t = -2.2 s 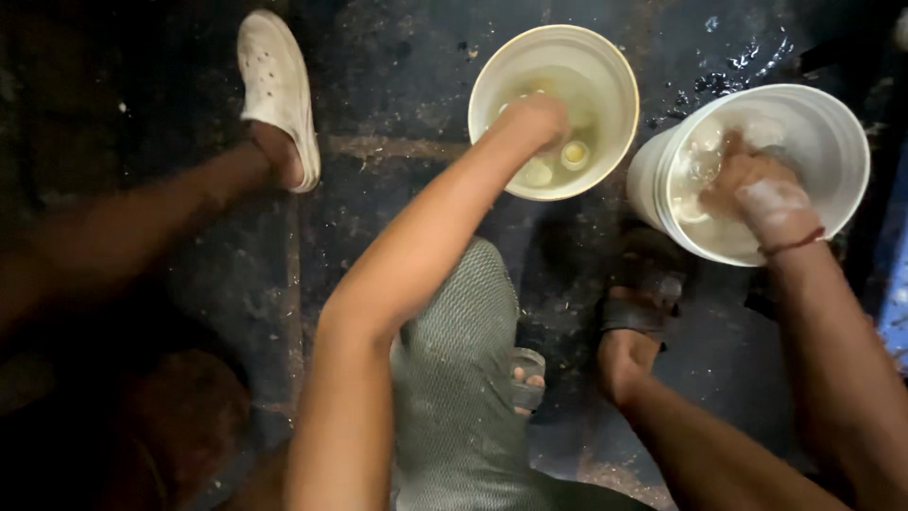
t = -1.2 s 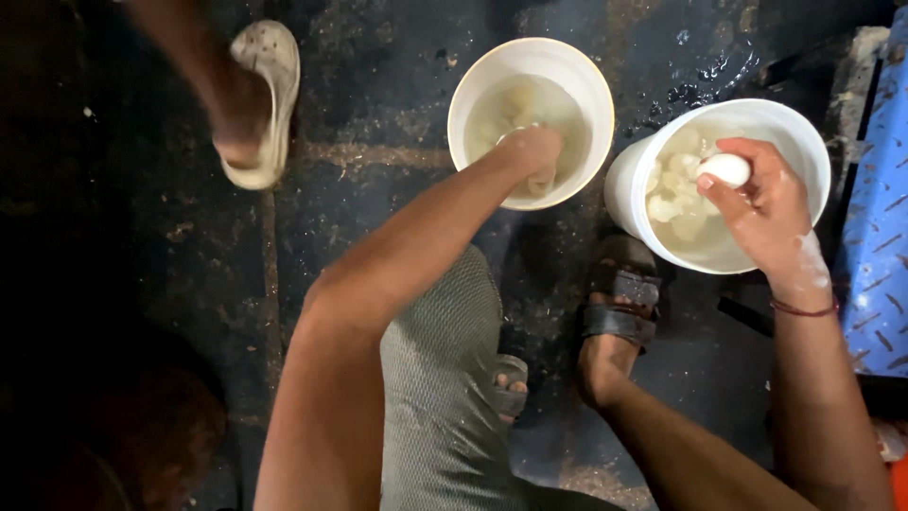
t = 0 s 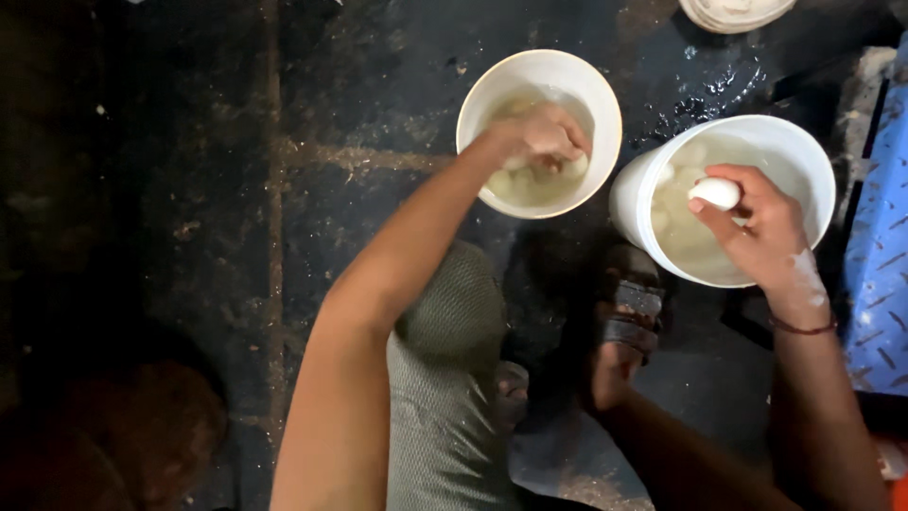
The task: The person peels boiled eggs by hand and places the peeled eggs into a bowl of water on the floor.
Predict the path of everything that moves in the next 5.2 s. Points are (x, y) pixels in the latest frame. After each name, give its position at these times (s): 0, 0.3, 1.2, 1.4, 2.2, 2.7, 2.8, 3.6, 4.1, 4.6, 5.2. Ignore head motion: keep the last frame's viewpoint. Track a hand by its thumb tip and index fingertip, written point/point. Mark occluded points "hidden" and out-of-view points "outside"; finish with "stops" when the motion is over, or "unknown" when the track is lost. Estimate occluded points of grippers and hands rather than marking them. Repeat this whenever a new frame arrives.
white boiled egg: (715, 193) (711, 194) (709, 202) (708, 203) (697, 212) (689, 218) (687, 215) (668, 221) (672, 217) (668, 221) (673, 209)
left hand: (579, 157)/(586, 155) (579, 158)/(577, 152) (555, 197)/(563, 174) (566, 153)/(562, 136) (538, 132)/(557, 103) (546, 173)/(563, 150) (548, 182)/(560, 160) (522, 202)/(540, 196) (532, 144)/(532, 148) (533, 160)/(540, 157) (515, 174)/(513, 173)
right hand: (695, 205)/(708, 174) (691, 207)/(704, 174) (686, 214)/(700, 184) (686, 217)/(701, 184) (678, 224)/(689, 191) (667, 230)/(679, 196) (669, 229)/(679, 196) (648, 229)/(658, 197) (653, 229)/(660, 193) (651, 231)/(656, 197) (656, 221)/(663, 187)

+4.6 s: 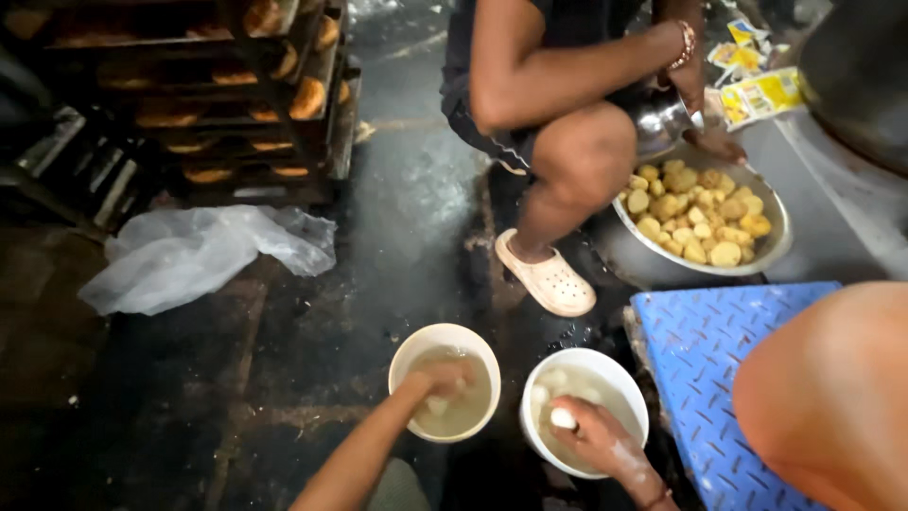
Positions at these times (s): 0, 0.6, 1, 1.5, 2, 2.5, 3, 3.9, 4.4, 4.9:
white boiled egg: (563, 419) (565, 409) (556, 381) (561, 412) (560, 410) (562, 413) stops
broken boiled egg with exposed yolk: hidden hidden (449, 335) (467, 377) (471, 374) (473, 372) (474, 374) (467, 357) (471, 363) (470, 373)
left hand: (465, 385)/(471, 382) (451, 397)/(450, 396) (463, 330)/(465, 335) (472, 373)/(478, 373) (467, 372)/(483, 370) (465, 381)/(485, 372) (476, 385)/(479, 369) (471, 357)/(474, 360) (468, 379)/(484, 362) (472, 394)/(484, 373)
right hand: (554, 428)/(550, 401) (557, 420)/(555, 393) (544, 393)/(548, 368) (552, 424)/(551, 399) stops

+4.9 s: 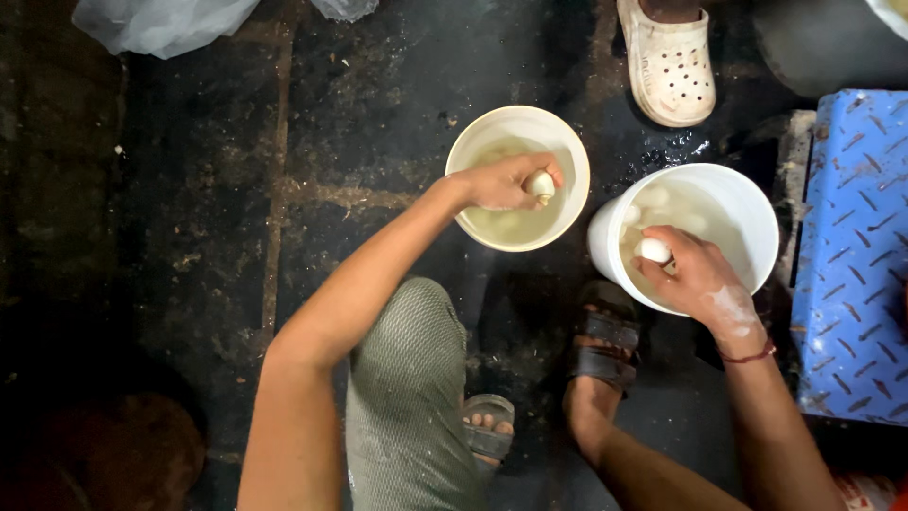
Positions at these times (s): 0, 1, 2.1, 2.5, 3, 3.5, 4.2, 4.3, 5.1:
white boiled egg: (655, 251) (697, 228) (696, 231) (697, 246) (683, 255) (696, 240) (673, 253) (674, 248) hidden
left hand: (539, 209)/(559, 186) (525, 195)/(542, 175) (688, 252)/(707, 215) (677, 263)/(710, 221) (677, 275)/(708, 240) (690, 238)/(710, 228) (681, 233)/(684, 239) (678, 227)/(685, 236) (565, 156)/(559, 156)
right hand: (637, 261)/(645, 232) (677, 231)/(704, 208) (715, 232)/(704, 220) (683, 247)/(691, 230) (678, 261)/(673, 246) (717, 265)/(700, 249) (664, 262)/(669, 269) (670, 260)/(674, 263) (665, 240)/(667, 240)

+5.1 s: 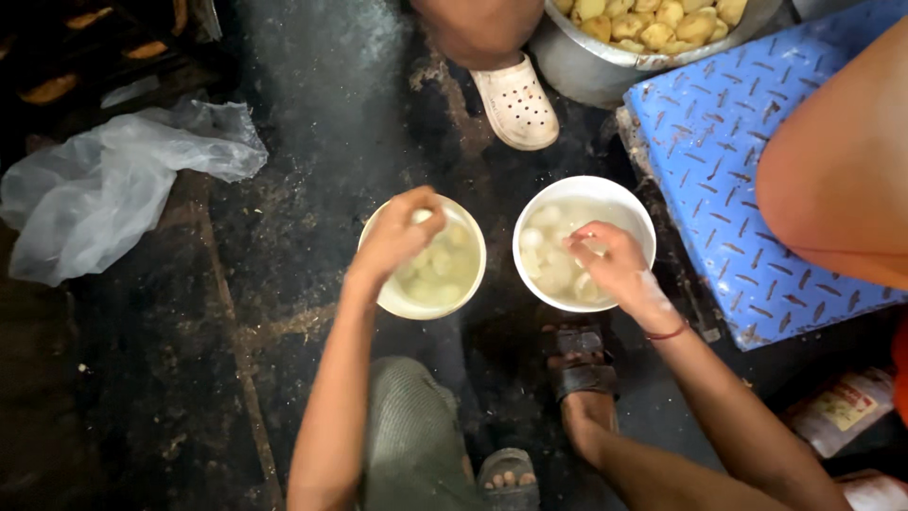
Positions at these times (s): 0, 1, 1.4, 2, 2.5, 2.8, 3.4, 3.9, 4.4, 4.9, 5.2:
white boiled egg: hidden (551, 222) (565, 220) (598, 239) (584, 241) (571, 242) (571, 230) (568, 215) (578, 221) (574, 220) (559, 216)
left hand: (447, 220)/(444, 221) (458, 257)/(460, 237) (499, 257)/(507, 239) (591, 279)/(587, 224) (585, 261)/(576, 221) (575, 259)/(569, 232) (563, 239)/(577, 215) (556, 209)/(565, 214) (569, 220)/(563, 208) (558, 204)/(559, 208) (544, 190)/(556, 221)
right hand: (568, 245)/(573, 243) (541, 235)/(539, 207) (549, 228)/(552, 207) (611, 209)/(589, 228) (580, 239)/(574, 246) (585, 231)/(567, 238) (585, 236)/(566, 229) (585, 232)/(580, 226) (593, 226)/(584, 217) (576, 243)/(572, 232) (585, 244)/(578, 229)

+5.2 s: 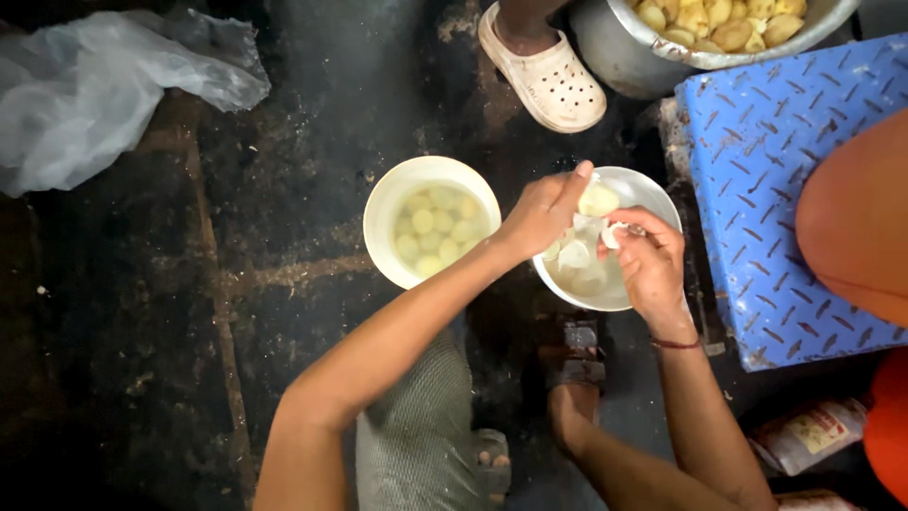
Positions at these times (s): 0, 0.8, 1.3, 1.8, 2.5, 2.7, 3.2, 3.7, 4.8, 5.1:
cream plastic bowl: (433, 224) (433, 224) (433, 224) (433, 224) (433, 224) (433, 224) (433, 224) (432, 207) (452, 213) (443, 222)
white boiled egg: (597, 199) (594, 193) (598, 212) (616, 227) (616, 223) (617, 222) (635, 214) (627, 215) hidden hidden
left hand: (590, 168)/(590, 203) (610, 209)/(598, 200) (607, 181)/(595, 224) (618, 209)/(606, 232) (568, 183)/(546, 231) (560, 178)/(538, 214) (533, 175)/(513, 200) (420, 157)/(384, 138) (451, 195)/(423, 160) (495, 185)/(476, 138)
right hand: (616, 233)/(612, 215) (617, 228)/(616, 227) (604, 232)/(608, 208) (629, 214)/(616, 208) (608, 243)/(605, 232) (607, 231)/(604, 214) (655, 175)/(629, 206) (650, 180)/(628, 202) (598, 222)/(587, 187) (580, 231)/(578, 204)

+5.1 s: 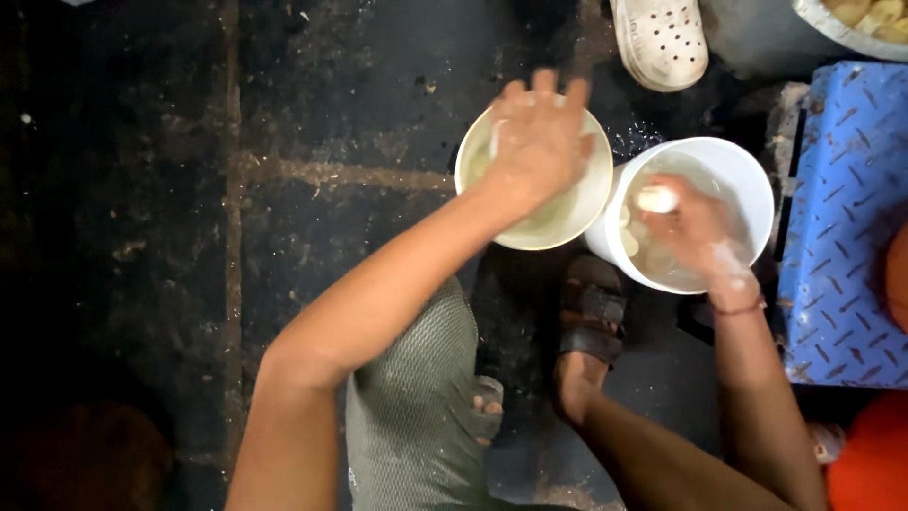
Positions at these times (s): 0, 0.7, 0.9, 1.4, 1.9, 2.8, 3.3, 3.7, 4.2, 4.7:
white boiled egg: (655, 199) (701, 203) (752, 187) (738, 217) (714, 220) (742, 199) (719, 222) (667, 223) (645, 213) (628, 178)
left hand: (584, 144)/(577, 83) (676, 233)/(707, 168) (666, 188)/(670, 164) (713, 232)/(758, 165) (702, 245)/(714, 186) (736, 232)/(773, 182) (733, 225)/(745, 215) (670, 221)/(694, 212) (668, 190)/(691, 195) (661, 133)/(642, 188)
right hand: (647, 213)/(653, 183) (696, 205)/(711, 186) (729, 195)/(772, 181) (779, 209)/(741, 210) (701, 219)/(700, 205) (763, 232)/(751, 231) (701, 246)/(698, 239) (659, 251)/(660, 239) (670, 232)/(667, 225) (675, 243)/(698, 221)

